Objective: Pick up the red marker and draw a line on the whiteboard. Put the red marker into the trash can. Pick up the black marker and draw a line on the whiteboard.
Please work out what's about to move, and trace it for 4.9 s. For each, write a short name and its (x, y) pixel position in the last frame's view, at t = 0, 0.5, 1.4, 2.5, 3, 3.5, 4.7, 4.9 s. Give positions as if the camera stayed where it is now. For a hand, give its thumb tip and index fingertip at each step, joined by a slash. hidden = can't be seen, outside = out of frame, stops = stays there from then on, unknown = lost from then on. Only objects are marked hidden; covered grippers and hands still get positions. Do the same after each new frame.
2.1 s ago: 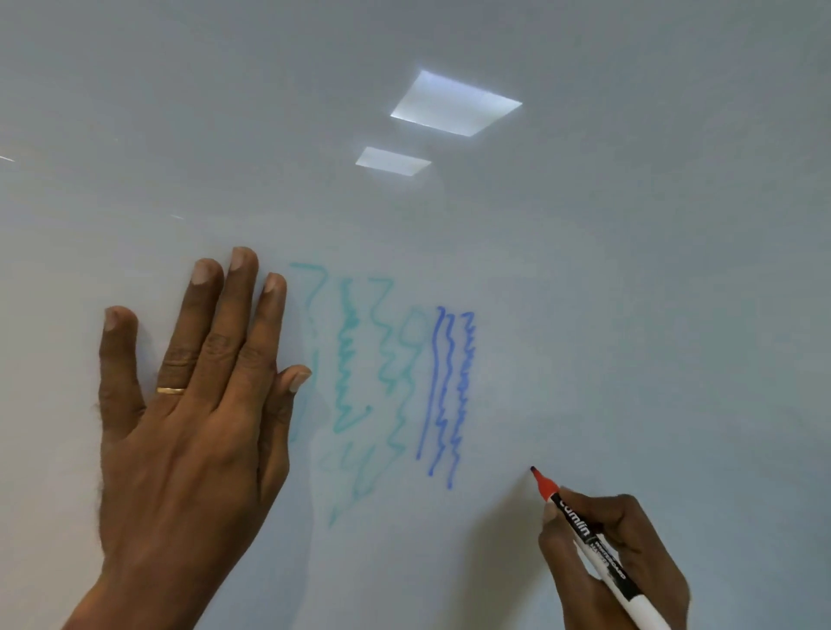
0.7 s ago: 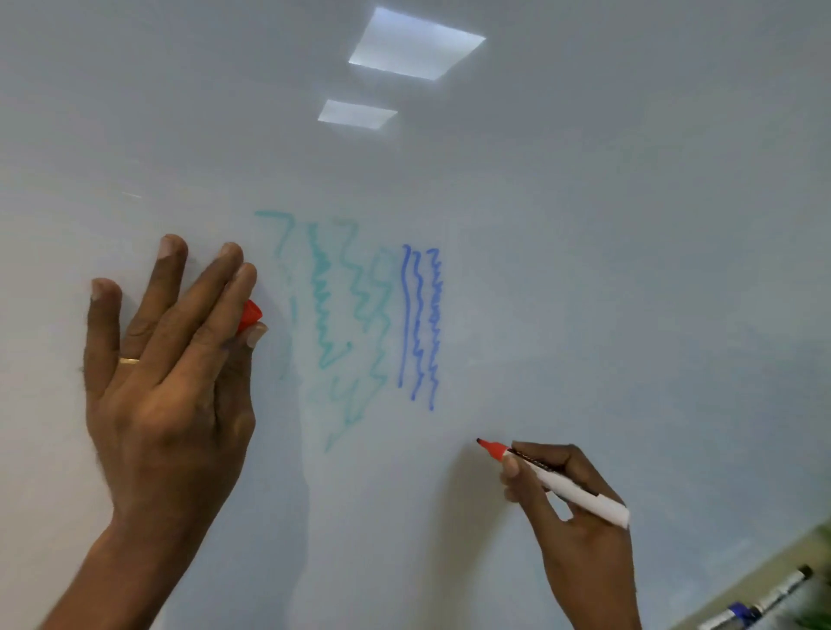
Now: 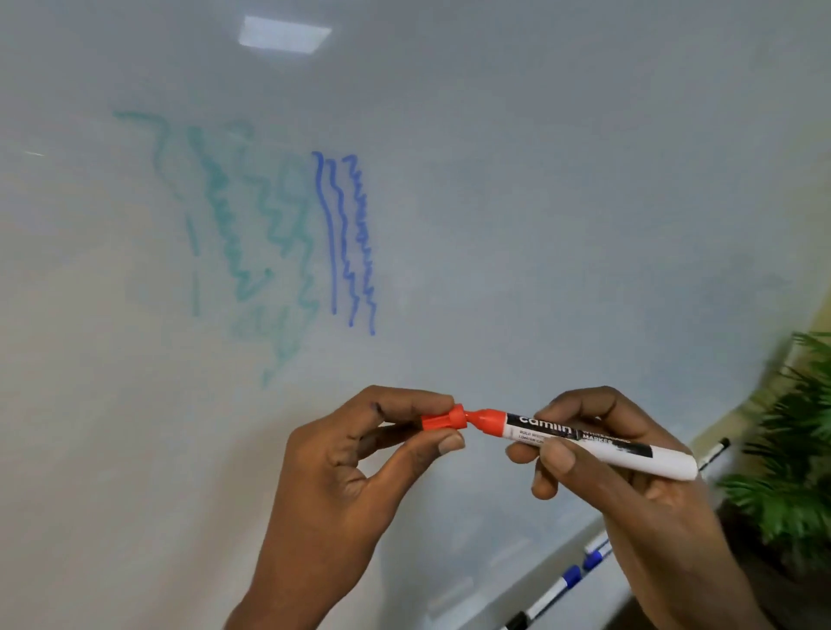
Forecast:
red marker: (584, 444) (743, 478) outside outside (820, 543) (810, 544) hidden hidden
red marker cap: (444, 420) (628, 455) outside (805, 558) (798, 529) hidden hidden hidden
left hand: (459, 439)/(457, 407) (629, 466)/(631, 440) outside (792, 544)/(785, 553) (793, 507)/(775, 539) (773, 532)/(745, 526) (626, 628)/(579, 600) outside/(544, 617)
right hand: (572, 471)/(548, 430) (745, 511)/(715, 467) outside outside outside outside/(826, 543) (651, 607)/(622, 580) (617, 616)/(587, 584)

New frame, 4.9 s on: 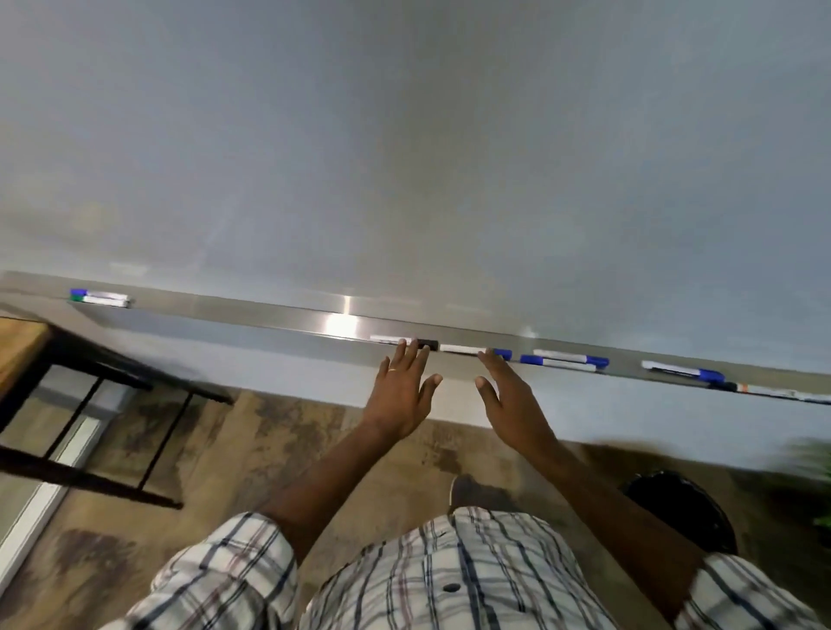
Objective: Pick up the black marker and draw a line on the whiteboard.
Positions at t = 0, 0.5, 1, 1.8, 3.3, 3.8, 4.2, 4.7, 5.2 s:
black marker: (400, 342) (400, 342) (404, 339) (358, 276) (246, 120) (227, 119) (243, 179) (247, 195) (243, 187)
black marker cap: (427, 344) (427, 344) (398, 330) (338, 301) (281, 200) (270, 205) (262, 220) (272, 227) (278, 209)
left hand: (436, 373)/(424, 343) (401, 353)/(387, 326) (394, 360)/(390, 331) (322, 295)/(329, 304) (220, 182)/(230, 221) (209, 186)/(222, 221) (216, 204)/(235, 223) (225, 213)/(251, 216) (215, 195)/(245, 180)
right hand: (475, 380)/(480, 353) (423, 357)/(422, 331) (409, 352)/(402, 334) (327, 281)/(347, 288) (270, 96)/(265, 156) (217, 87)/(251, 158) (242, 202)/(260, 153) (231, 204)/(255, 204) (234, 203)/(244, 195)

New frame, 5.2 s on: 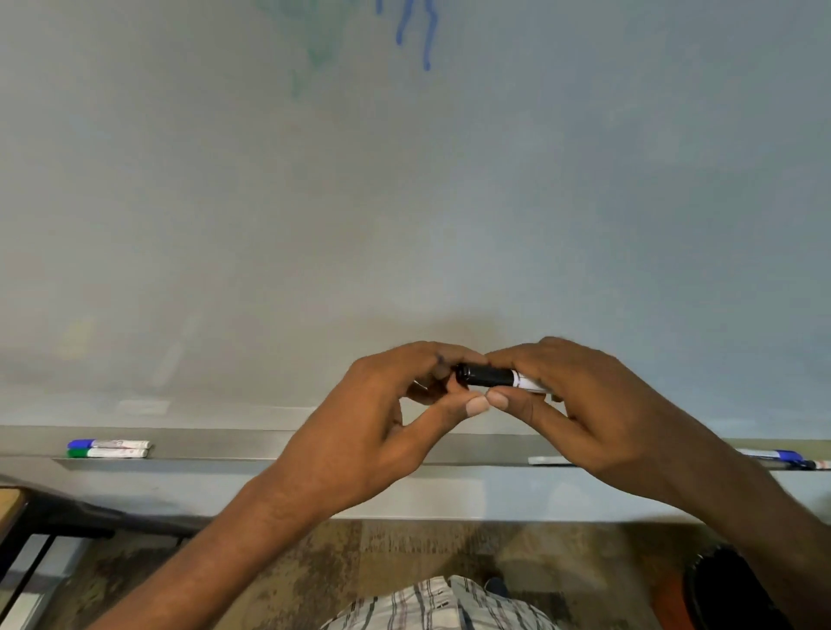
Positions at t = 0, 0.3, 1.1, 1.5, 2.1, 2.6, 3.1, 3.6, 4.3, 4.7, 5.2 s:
black marker: (526, 383) (501, 370) (492, 348) (508, 308) (534, 228) outside (539, 29) (488, 118) outside (549, 56) outside
black marker cap: (483, 377) (470, 356) (435, 315) (369, 257) (254, 76) outside outside outside outside outside outside
left hand: (474, 389)/(485, 361) (463, 372)/(472, 337) (429, 311)/(430, 290) (362, 259)/(372, 227) (243, 64)/(287, 83) outside unknown
right hand: (497, 396)/(470, 373) (499, 375)/(461, 372) (469, 340)/(464, 333) (493, 310)/(464, 304) (543, 187)/(500, 131) outside unknown

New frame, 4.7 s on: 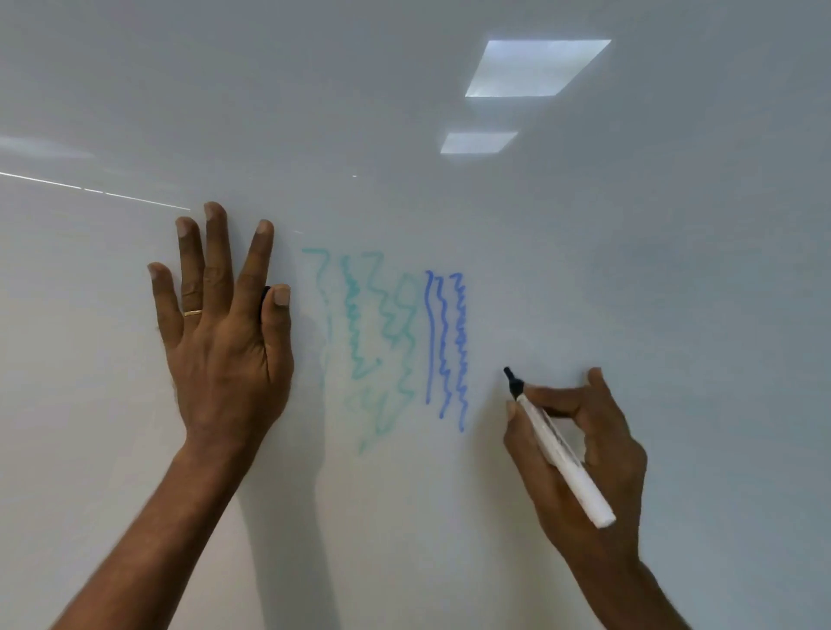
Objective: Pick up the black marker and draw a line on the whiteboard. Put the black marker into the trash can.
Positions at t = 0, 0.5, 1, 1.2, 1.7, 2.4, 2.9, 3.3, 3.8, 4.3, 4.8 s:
black marker: (560, 449) (562, 404) (552, 414) (540, 328) (554, 491) (577, 384) (619, 504) (755, 614) outside outside outside
black marker cap: (266, 294) (272, 293) (286, 305) (278, 297) (278, 298) (279, 296) (248, 318) (428, 465) outside outside outside
left hand: (268, 286)/(248, 223) (269, 287)/(247, 229) (268, 297)/(239, 227) (280, 292)/(245, 229) (281, 294)/(251, 234) (282, 297)/(251, 237) (258, 307)/(256, 281) (463, 472)/(444, 432) (743, 614)/(725, 591) outside outside
right hand: (522, 401)/(533, 395) (523, 378)/(536, 369) (511, 378)/(524, 375) (502, 309)/(512, 303) (511, 439)/(519, 444) (521, 356)/(528, 352) (537, 484)/(553, 483) (775, 624)/(678, 558) outside outside outside

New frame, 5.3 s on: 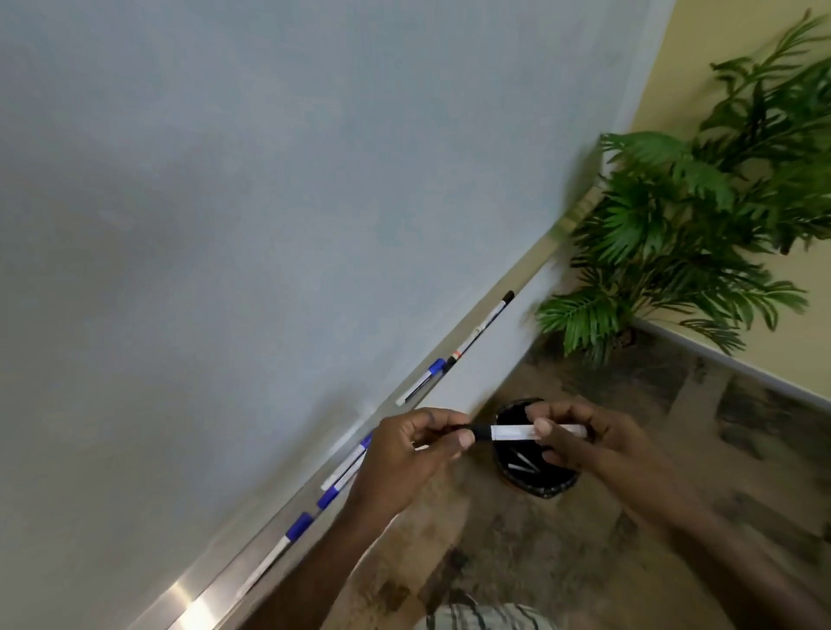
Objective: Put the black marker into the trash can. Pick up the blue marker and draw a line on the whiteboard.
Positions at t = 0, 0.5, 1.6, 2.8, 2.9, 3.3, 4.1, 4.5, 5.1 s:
black marker: (532, 433) (580, 484) (519, 467) hidden hidden hidden hidden hidden hidden
black marker cap: (478, 433) (546, 480) hidden hidden hidden hidden hidden hidden hidden
blue marker: (270, 560) (270, 560) (270, 560) (270, 560) (270, 560) (259, 571) outside outside outside
blue marker cap: (299, 526) (299, 526) (299, 526) (299, 526) (299, 526) (257, 569) outside outside outside
left hand: (464, 437)/(465, 421) (543, 480)/(538, 464) (466, 502)/(463, 467) outside/(225, 585) outside/(232, 581) outside/(235, 583) outside outside outside
right hand: (540, 424)/(530, 424) (609, 489)/(610, 487) (504, 503)/(504, 476) (261, 603)/(252, 554) (277, 587)/(252, 549) (279, 575)/(252, 562) outside outside unknown

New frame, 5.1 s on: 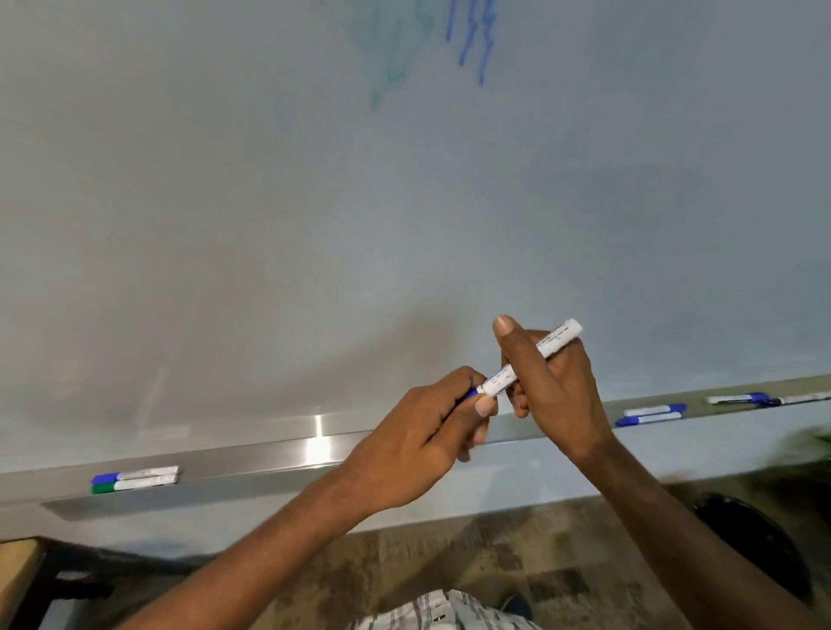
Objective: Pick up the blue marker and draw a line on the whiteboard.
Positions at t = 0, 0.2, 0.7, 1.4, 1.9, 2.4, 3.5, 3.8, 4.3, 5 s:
blue marker: (527, 360) (528, 352) (482, 363) (463, 379) (491, 374) (568, 303) outside outside (593, 60) (588, 85)
blue marker cap: (469, 395) (469, 390) (431, 411) (430, 382) (455, 377) (333, 260) outside outside outside outside
left hand: (486, 396)/(493, 415) (484, 387)/(488, 406) (456, 400)/(461, 421) (431, 386)/(438, 361) (423, 382)/(445, 348) (346, 255)/(362, 237) outside outside outside outside
right hand: (499, 320)/(515, 383) (500, 310)/(516, 372) (457, 327)/(476, 386) (451, 378)/(449, 404) (455, 379)/(440, 367) (556, 294)/(521, 320) outside outside (533, 35)/(555, 22) (542, 42)/(557, 62)

